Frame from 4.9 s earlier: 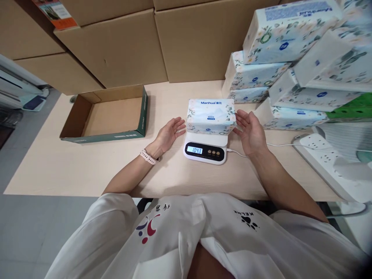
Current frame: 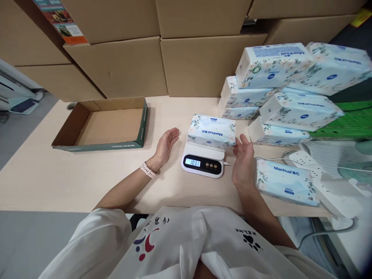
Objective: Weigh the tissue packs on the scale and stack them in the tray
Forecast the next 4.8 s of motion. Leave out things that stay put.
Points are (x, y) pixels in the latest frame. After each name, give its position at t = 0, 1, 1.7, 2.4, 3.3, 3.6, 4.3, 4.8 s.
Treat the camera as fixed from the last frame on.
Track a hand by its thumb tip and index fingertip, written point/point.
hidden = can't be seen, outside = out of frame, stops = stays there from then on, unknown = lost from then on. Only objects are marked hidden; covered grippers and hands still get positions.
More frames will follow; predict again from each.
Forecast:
floral Manhua tissue pack: (212, 131) (212, 131) (212, 131) (192, 124) (103, 119) (91, 116) (96, 111) (96, 111)
left hand: (169, 129)/(177, 129) (167, 127)/(179, 128) (160, 123)/(167, 126) unknown
right hand: (253, 140)/(240, 133) (234, 136)/(229, 129) (237, 136)/(229, 127) (213, 129)/(212, 113) (128, 146)/(129, 146) (129, 146)/(130, 146) (159, 176)/(145, 153) unknown

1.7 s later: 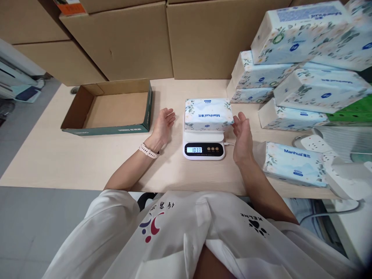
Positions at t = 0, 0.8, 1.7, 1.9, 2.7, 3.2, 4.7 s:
floral Manhua tissue pack: (293, 164) (293, 164) (293, 164) (293, 164) (293, 164) hidden (208, 114)
floral Manhua tissue pack: (209, 115) (202, 102) (109, 102) (97, 99) (99, 94) stops
right hand: (248, 117)/(238, 110) (225, 108)/(223, 92) (135, 130)/(135, 130) (136, 130)/(136, 130) (170, 153)/(155, 129) unknown

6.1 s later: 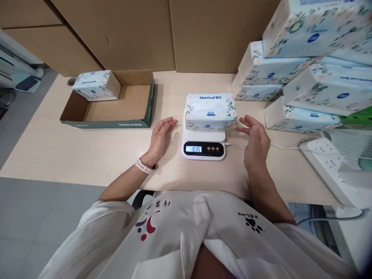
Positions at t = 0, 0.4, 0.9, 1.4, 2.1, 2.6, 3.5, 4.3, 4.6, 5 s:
floral Manhua tissue pack: (210, 111) (210, 111) (210, 111) (210, 111) (143, 68) (129, 93) (129, 85) stops
floral Manhua tissue pack: (331, 88) (331, 88) (331, 88) (331, 88) (331, 88) (331, 88) (331, 88) (245, 110) (213, 113) (210, 112)
left hand: (170, 121)/(172, 120) (167, 118)/(175, 113) (167, 118)/(174, 113) (177, 107)/(180, 100) (133, 79)/(116, 44) (137, 101)/(127, 86) (255, 71)/(258, 66) (226, 121)/(222, 94) (194, 119)/(196, 102) (170, 118)/(171, 111)
right hand: (256, 122)/(242, 116) (248, 123)/(240, 112) (250, 123)/(239, 112) (246, 121)/(237, 111) (153, 93)/(164, 70) (138, 112)/(140, 103) outside (274, 128)/(265, 107) (238, 119)/(230, 103) (246, 115)/(241, 108)

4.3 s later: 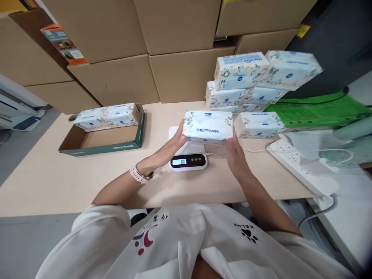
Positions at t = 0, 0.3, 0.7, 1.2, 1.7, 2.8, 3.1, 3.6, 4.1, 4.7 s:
floral Manhua tissue pack: (208, 126) (189, 130) (189, 130) (189, 130) (189, 130) (189, 130) (189, 130) (189, 131) (107, 93) (87, 109)
left hand: (189, 133)/(191, 116) (171, 135)/(176, 124) (157, 138)/(159, 133) (157, 138)/(160, 136) (157, 138)/(161, 135) (158, 140)/(162, 136) (158, 139)/(163, 136) (170, 127)/(171, 121) (72, 81)/(85, 80) (65, 102)/(70, 103)
right hand: (228, 136)/(227, 122) (205, 132)/(202, 122) (214, 130)/(214, 125) (208, 135)/(208, 133) (209, 135)/(204, 139) (211, 134)/(206, 138) (215, 131)/(208, 132) (204, 129)/(205, 119) (105, 96)/(117, 80) (76, 99)/(92, 98)

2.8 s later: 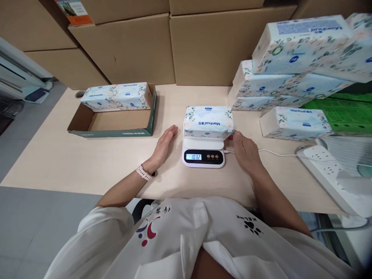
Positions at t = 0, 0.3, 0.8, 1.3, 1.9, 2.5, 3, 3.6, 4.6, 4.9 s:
floral Manhua tissue pack: (209, 122) (209, 122) (209, 122) (117, 66) (95, 86) (89, 82) stops
floral Manhua tissue pack: (296, 123) (296, 123) (296, 123) (296, 123) (296, 123) (296, 123) (296, 113) (206, 125) stops
left hand: (172, 129)/(175, 125) (172, 129)/(176, 124) (189, 116)/(188, 108) (72, 45)/(88, 46) (68, 74)/(73, 77) (271, 101)/(287, 109) (296, 105)/(267, 97) (186, 128)/(194, 116) (172, 131)/(177, 125) (173, 132)/(176, 125)
right hand: (237, 130)/(225, 132) (243, 127)/(229, 126) (230, 123)/(230, 109) (115, 70)/(127, 48) (79, 72)/(98, 72) outside (357, 111)/(325, 107) (237, 130)/(226, 120) (243, 131)/(229, 124) (245, 131)/(229, 125)

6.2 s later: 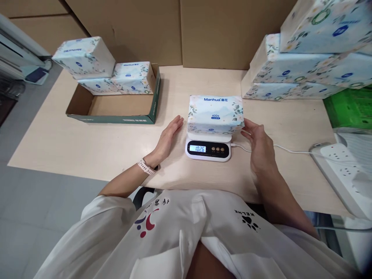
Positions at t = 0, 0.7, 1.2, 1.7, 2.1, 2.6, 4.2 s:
floral Manhua tissue pack: (216, 114) (216, 114) (216, 114) (216, 114) (179, 71) (127, 53) (125, 51)
floral Manhua tissue pack: (331, 25) (331, 25) (331, 25) (331, 25) (331, 25) (331, 25) (235, 97)
left hand: (177, 121)/(180, 114) (177, 121)/(181, 114) (175, 120)/(180, 113) (182, 104)/(187, 99) (156, 74)/(163, 63) (110, 37)/(108, 29) unknown
right hand: (262, 123)/(239, 118) (259, 123)/(242, 117) (264, 123)/(259, 108) (259, 111)/(255, 98) (187, 80)/(209, 40) (122, 44)/(142, 35) (279, 126)/(269, 102)

